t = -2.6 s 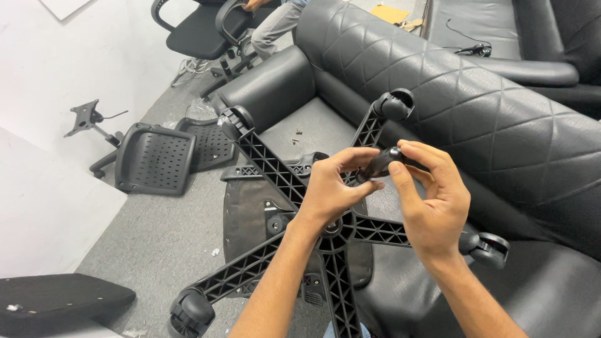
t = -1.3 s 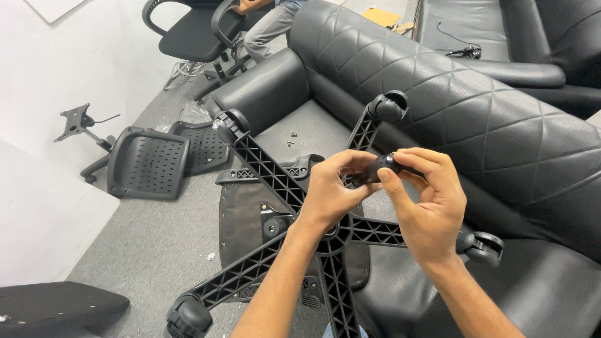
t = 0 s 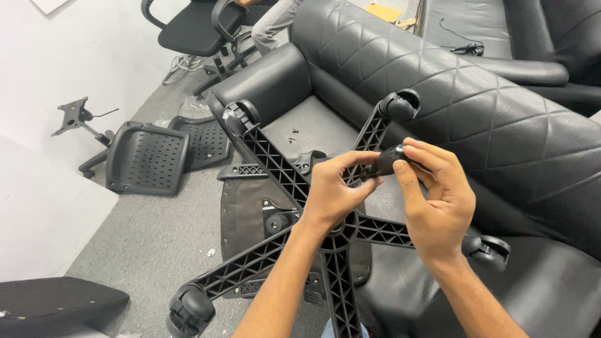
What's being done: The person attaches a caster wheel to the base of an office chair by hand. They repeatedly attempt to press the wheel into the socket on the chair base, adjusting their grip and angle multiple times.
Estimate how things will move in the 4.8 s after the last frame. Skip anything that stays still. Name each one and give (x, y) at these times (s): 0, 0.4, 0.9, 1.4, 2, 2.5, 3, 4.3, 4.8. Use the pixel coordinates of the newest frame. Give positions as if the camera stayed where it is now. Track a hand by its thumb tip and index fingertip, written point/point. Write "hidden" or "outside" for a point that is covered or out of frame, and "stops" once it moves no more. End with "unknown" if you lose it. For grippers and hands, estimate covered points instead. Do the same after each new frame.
black-handled screwdriver: (382, 164) (382, 166) (378, 170) (378, 170) (380, 171) (381, 168) (377, 170) (374, 168) (398, 145)
left hand: (382, 180)/(380, 154) (385, 182)/(380, 155) (387, 183)/(376, 161) (385, 184)/(372, 165) (384, 183)/(377, 163) (382, 181)/(376, 159) (385, 185)/(387, 159) (380, 182)/(380, 157) (345, 181)/(335, 159)
right hand: (398, 166)/(406, 149) (392, 167)/(405, 148) (388, 169)/(399, 152) (390, 169)/(401, 157) (398, 168)/(404, 155) (409, 165)/(406, 150) (394, 167)/(401, 150) (392, 167)/(399, 149) (407, 143)/(423, 111)

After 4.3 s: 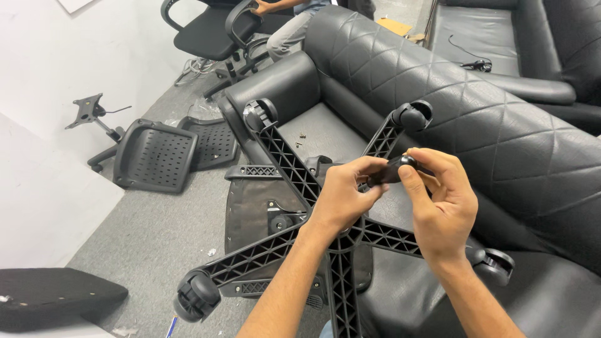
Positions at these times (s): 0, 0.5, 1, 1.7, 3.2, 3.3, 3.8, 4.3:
black-handled screwdriver: (386, 172) (413, 149) (330, 134) (317, 149) (317, 149) (317, 150) (323, 145) (323, 145)
left hand: (390, 186)/(391, 162) (356, 183)/(347, 161) (297, 171)/(290, 155) (304, 165)/(303, 159) (306, 162)/(304, 154) (305, 160)/(305, 155) (307, 159)/(305, 151) (307, 161)/(306, 148)
right hand: (404, 171)/(412, 154) (421, 148)/(440, 118) (336, 139)/(346, 110) (319, 149)/(322, 129) (326, 157)/(327, 138) (319, 163)/(325, 141) (335, 153)/(336, 133) (335, 152)/(338, 133)

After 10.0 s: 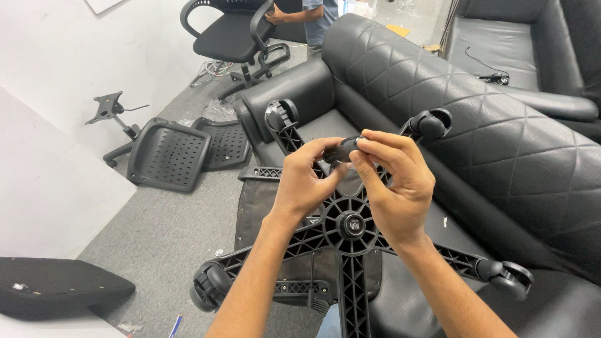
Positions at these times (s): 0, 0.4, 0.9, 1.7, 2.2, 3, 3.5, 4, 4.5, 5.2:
right hand: (355, 158)/(360, 142) (359, 155)/(366, 139) (355, 160)/(362, 144) (359, 158)/(364, 140) (359, 160)/(364, 139) (362, 157)/(369, 136) (363, 158)/(369, 137) (363, 158)/(369, 136) (361, 157)/(371, 136) (360, 159)/(364, 143)

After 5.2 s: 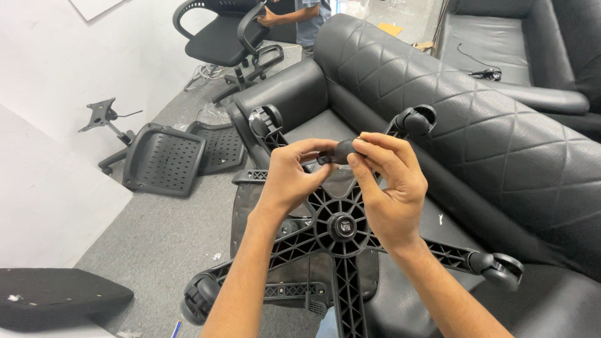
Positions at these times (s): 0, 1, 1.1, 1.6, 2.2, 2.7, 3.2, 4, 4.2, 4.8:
left hand: (335, 165)/(339, 143) (339, 171)/(340, 146) (336, 166)/(340, 143) (336, 165)/(338, 143) (337, 164)/(337, 144) (340, 168)/(339, 142) (343, 171)/(339, 144) (337, 163)/(334, 140) (345, 170)/(340, 138) (347, 171)/(349, 140)

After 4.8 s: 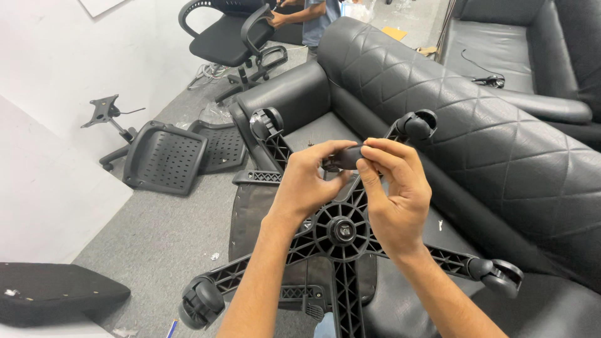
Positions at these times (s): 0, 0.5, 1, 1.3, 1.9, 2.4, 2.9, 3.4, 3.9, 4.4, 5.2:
black-handled screwdriver: (343, 160) (346, 159) (344, 159) (347, 163) (346, 163) (347, 161) (349, 159) (358, 156) (284, 233) (276, 235) (254, 244)
left hand: (348, 175)/(351, 144) (344, 171)/(346, 147) (339, 169)/(344, 146) (345, 176)/(346, 147) (341, 172)/(347, 149) (344, 172)/(347, 147) (342, 169)/(344, 149) (266, 232)/(258, 208) (244, 266)/(231, 244) (245, 272)/(238, 255) (245, 270)/(251, 261)
right hand: (360, 165)/(364, 149) (363, 165)/(371, 149) (365, 167)/(375, 146) (364, 167)/(374, 150) (363, 169)/(371, 152) (361, 170)/(371, 152) (366, 168)/(378, 145) (384, 154)/(404, 126) (293, 248)/(292, 213) (282, 248)/(280, 213) (252, 254)/(250, 233)

